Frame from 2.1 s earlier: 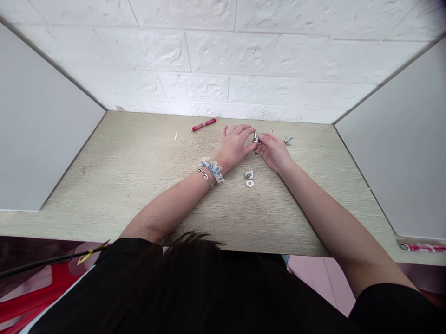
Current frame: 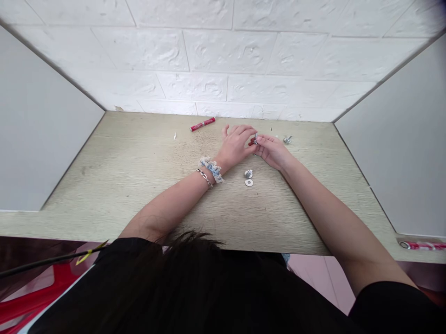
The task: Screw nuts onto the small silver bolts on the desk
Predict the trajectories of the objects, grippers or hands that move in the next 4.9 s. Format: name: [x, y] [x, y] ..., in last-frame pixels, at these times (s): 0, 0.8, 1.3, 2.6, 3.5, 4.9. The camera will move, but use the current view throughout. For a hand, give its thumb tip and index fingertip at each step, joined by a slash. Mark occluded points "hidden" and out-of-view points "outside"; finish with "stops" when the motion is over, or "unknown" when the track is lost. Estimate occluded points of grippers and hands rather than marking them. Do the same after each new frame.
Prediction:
silver bolt with nut and washer: [256, 138] [261, 134] [275, 137] stops
small silver bolt: hidden hidden [240, 153] [244, 152] [245, 129] [237, 122]
left hand: [254, 143]/[256, 134] [253, 140]/[258, 131] [215, 141]/[213, 142] [240, 154]/[239, 156] [243, 130]/[241, 132] [236, 124]/[237, 115]
right hand: [255, 138]/[254, 141] [254, 135]/[256, 136] [268, 140]/[269, 146] [253, 156]/[251, 160] [239, 154]/[247, 157] [233, 157]/[235, 156]

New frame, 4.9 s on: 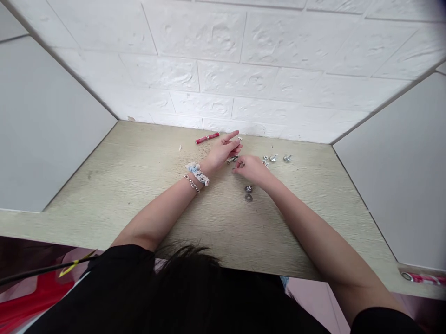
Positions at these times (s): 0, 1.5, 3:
small silver bolt: [240, 139] [254, 153] hidden
left hand: [239, 141]/[240, 133] [254, 153]/[256, 157] [251, 149]/[243, 161]
right hand: [234, 171]/[236, 170] [255, 153]/[257, 157] [249, 159]/[244, 155]

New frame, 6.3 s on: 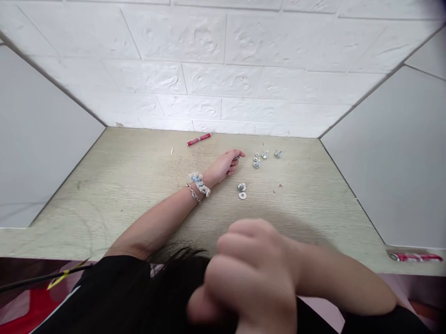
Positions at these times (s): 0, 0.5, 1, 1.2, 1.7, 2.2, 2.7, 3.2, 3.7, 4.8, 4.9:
small silver bolt: [238, 157] [238, 156] [234, 156] [230, 155] [232, 159] [247, 154] [247, 158] [248, 158] [245, 153] stops
left hand: [239, 152]/[242, 158] [239, 153]/[242, 158] [235, 149]/[237, 154] [232, 149]/[236, 152] [234, 146]/[241, 154] [242, 161]/[249, 151] [247, 162]/[251, 158] [250, 160]/[250, 158] [247, 155]/[245, 155] stops

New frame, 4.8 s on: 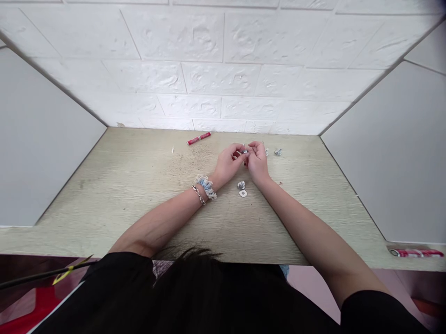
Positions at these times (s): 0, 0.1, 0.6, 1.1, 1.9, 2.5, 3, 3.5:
left hand: [247, 155]/[246, 153] [247, 155]/[246, 154] [250, 156]/[247, 155] [256, 157]/[250, 158] [244, 147]/[244, 145] [238, 145]/[243, 144] stops

